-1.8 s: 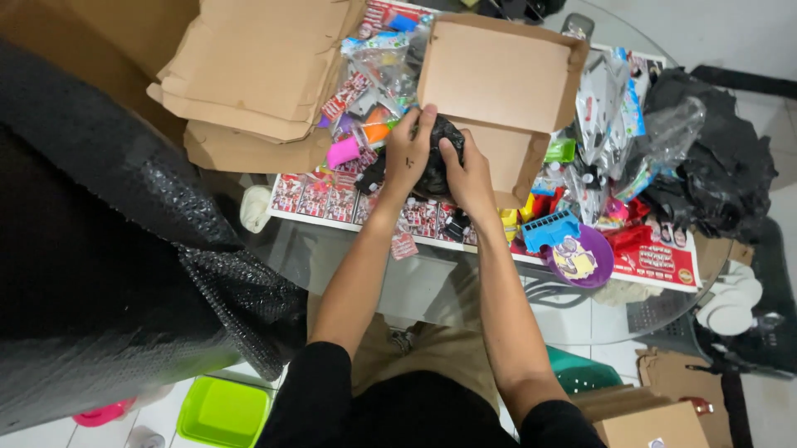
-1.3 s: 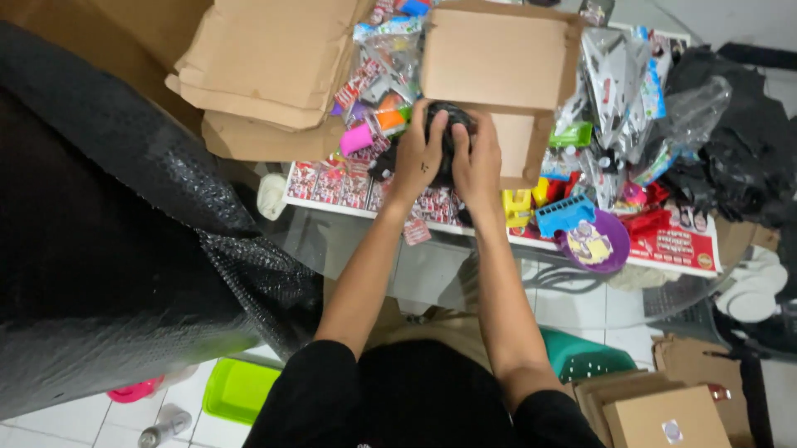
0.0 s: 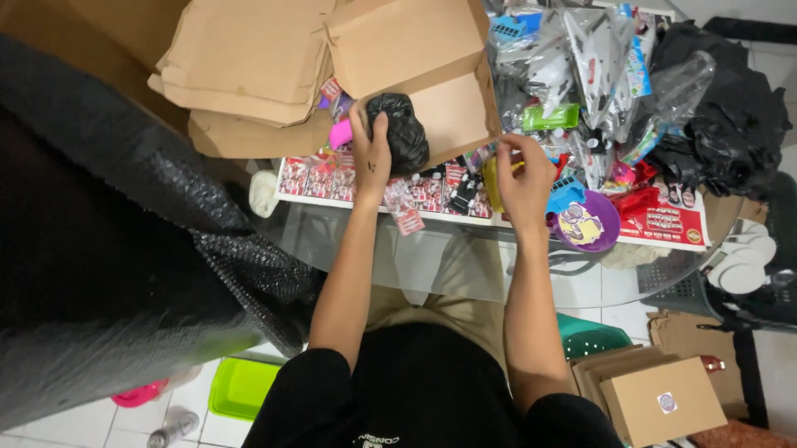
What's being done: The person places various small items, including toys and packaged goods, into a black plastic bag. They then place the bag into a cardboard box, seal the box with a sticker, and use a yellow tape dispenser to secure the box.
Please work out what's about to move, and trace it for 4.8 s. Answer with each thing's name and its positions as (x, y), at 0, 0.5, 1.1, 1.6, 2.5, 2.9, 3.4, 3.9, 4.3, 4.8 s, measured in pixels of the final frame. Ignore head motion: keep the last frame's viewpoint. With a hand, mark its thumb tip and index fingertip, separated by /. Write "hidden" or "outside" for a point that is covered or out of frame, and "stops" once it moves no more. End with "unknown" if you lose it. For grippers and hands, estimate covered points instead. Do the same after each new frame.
brown cardboard box with hinged lid: (417, 81) (519, 107) (536, 129) (533, 146) (455, 81) (452, 80) (457, 84) stops
bundled black plastic bag: (398, 132) (479, 155) (496, 176) (496, 187) (424, 133) (421, 137) (425, 139) stops
small white and purple sticker: hidden hidden hidden hidden (459, 125) (461, 127) (470, 129) (471, 129) (478, 131) (466, 135)
left hand: (385, 102)/(364, 88) (488, 122)/(452, 102) (504, 149)/(472, 125) (498, 162)/(471, 137) (420, 106)/(394, 86) (418, 108)/(393, 92) (418, 110)/(401, 94) stops
right hand: (502, 145)/(501, 139) (597, 207)/(599, 200) (569, 212)/(580, 205) (605, 215)/(603, 212) (469, 128)/(461, 124) (461, 137)/(466, 124) (466, 135)/(471, 118) (466, 134)/(476, 116) (471, 135)/(477, 108) (475, 133)/(473, 112)

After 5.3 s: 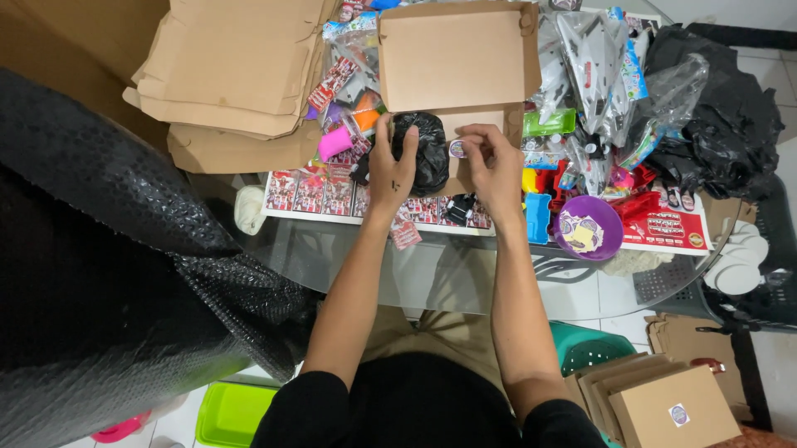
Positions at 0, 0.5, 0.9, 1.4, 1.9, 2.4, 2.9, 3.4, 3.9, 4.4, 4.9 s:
brown cardboard box with hinged lid: (455, 97) (455, 97) (456, 98) (452, 97) (452, 110) (452, 120) (450, 113) (449, 153) (453, 145) (423, 142) (439, 135)
bundled black plastic bag: (422, 152) (421, 152) (422, 154) (420, 156) (414, 157) (413, 159) (411, 161) (413, 177) (406, 180) (398, 178) (402, 153)
small white and purple sticker: (458, 148) (468, 136) (460, 140) (457, 147) (450, 161) (450, 163) (449, 164) (451, 170) (443, 171) hidden hidden
left hand: (417, 124)/(391, 109) (417, 126)/(390, 110) (418, 125)/(393, 110) (415, 122)/(391, 105) (387, 121)/(378, 107) (378, 116)/(373, 96) (375, 122)/(368, 111) (371, 117)/(390, 114) (379, 128)/(374, 96) (345, 112)/(360, 93) (363, 140)/(356, 84)
right hand: (463, 140)/(457, 129) (471, 144)/(471, 113) (455, 144)/(469, 142) (531, 117)/(526, 119) (512, 131)/(523, 110) (509, 128)/(510, 108) (530, 127)/(520, 112) (506, 138)/(501, 116) (508, 133)/(510, 103) (476, 160)/(504, 101) (509, 133)/(500, 106)

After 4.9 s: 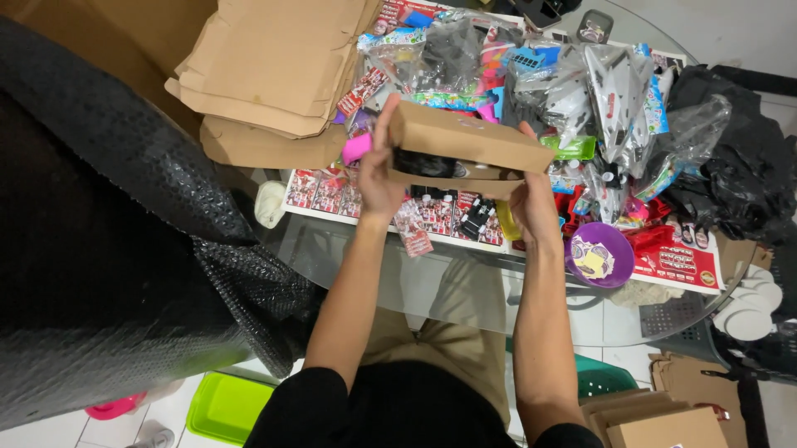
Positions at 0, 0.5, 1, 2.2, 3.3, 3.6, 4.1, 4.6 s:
brown cardboard box with hinged lid: (461, 149) (454, 147) (465, 140) (466, 130) (443, 151) (412, 172) (387, 192) (393, 200)
bundled black plastic bag: (423, 163) (437, 150) hidden hidden hidden hidden hidden hidden
left hand: (388, 148)/(387, 94) (375, 135)/(386, 97) (398, 138)/(393, 96) (412, 134)/(391, 101) (424, 138)/(378, 96) (381, 159)/(362, 123) (456, 218)/(446, 173) (519, 205)/(526, 194)
right hand: (529, 154)/(523, 128) (503, 160)/(519, 131) (515, 158)/(530, 140) (549, 151)/(541, 139) (504, 167)/(521, 130) (467, 190)/(478, 145) (463, 181)/(461, 164) (533, 215)/(538, 212)

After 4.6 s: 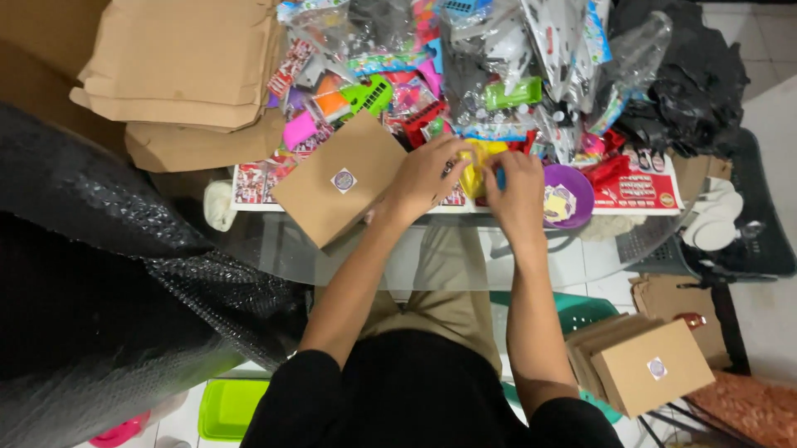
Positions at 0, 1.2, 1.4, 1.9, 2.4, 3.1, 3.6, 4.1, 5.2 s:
left hand: (469, 162)/(475, 150) (487, 164)/(479, 146) (484, 163)/(479, 145) (481, 163)/(478, 144) (488, 166)/(480, 145) stops
right hand: (485, 171)/(490, 166) (488, 178)/(491, 179) (487, 174)/(487, 176) (490, 174)/(485, 175) (491, 182)/(496, 167) (489, 186)/(495, 167) (493, 190)/(498, 168) (498, 189)/(503, 162) (498, 190)/(518, 154)

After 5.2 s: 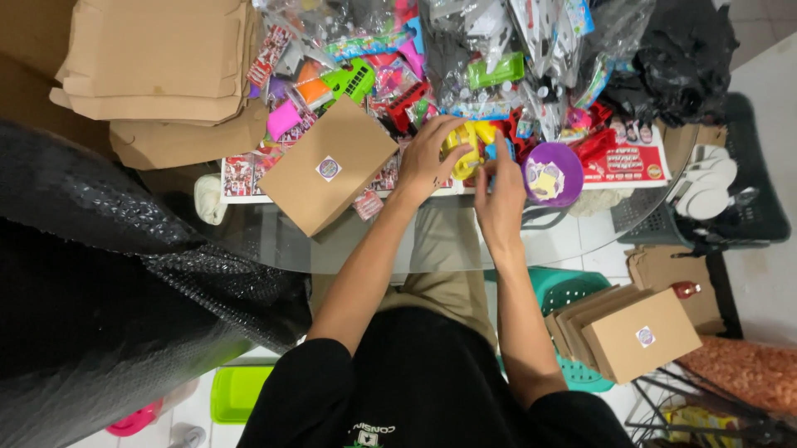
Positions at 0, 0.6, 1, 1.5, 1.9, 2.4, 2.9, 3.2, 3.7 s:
brown cardboard box with hinged lid: (327, 165) (327, 165) (327, 165) (327, 165) (323, 163) (356, 128) (414, 67) (403, 58) (399, 38)
strip of clear tape: hidden (452, 130) (434, 101) (431, 106) (390, 132) (429, 107) (496, 57) (488, 50) (428, 78)
left hand: (472, 147)/(465, 120) (447, 135)/(446, 125) (422, 103)/(428, 99) (424, 118)/(429, 100) (386, 180)/(352, 106) (406, 163)/(388, 82) (423, 113)/(406, 83) (388, 86)/(308, 57) (367, 59)/(326, 46)
right hand: (482, 170)/(499, 134) (448, 143)/(480, 98) (434, 118)/(439, 104) (433, 110)/(434, 112) (395, 130)/(393, 132) (430, 109)/(426, 114) (502, 59)/(499, 59) (501, 54)/(495, 53) (427, 77)/(424, 82)

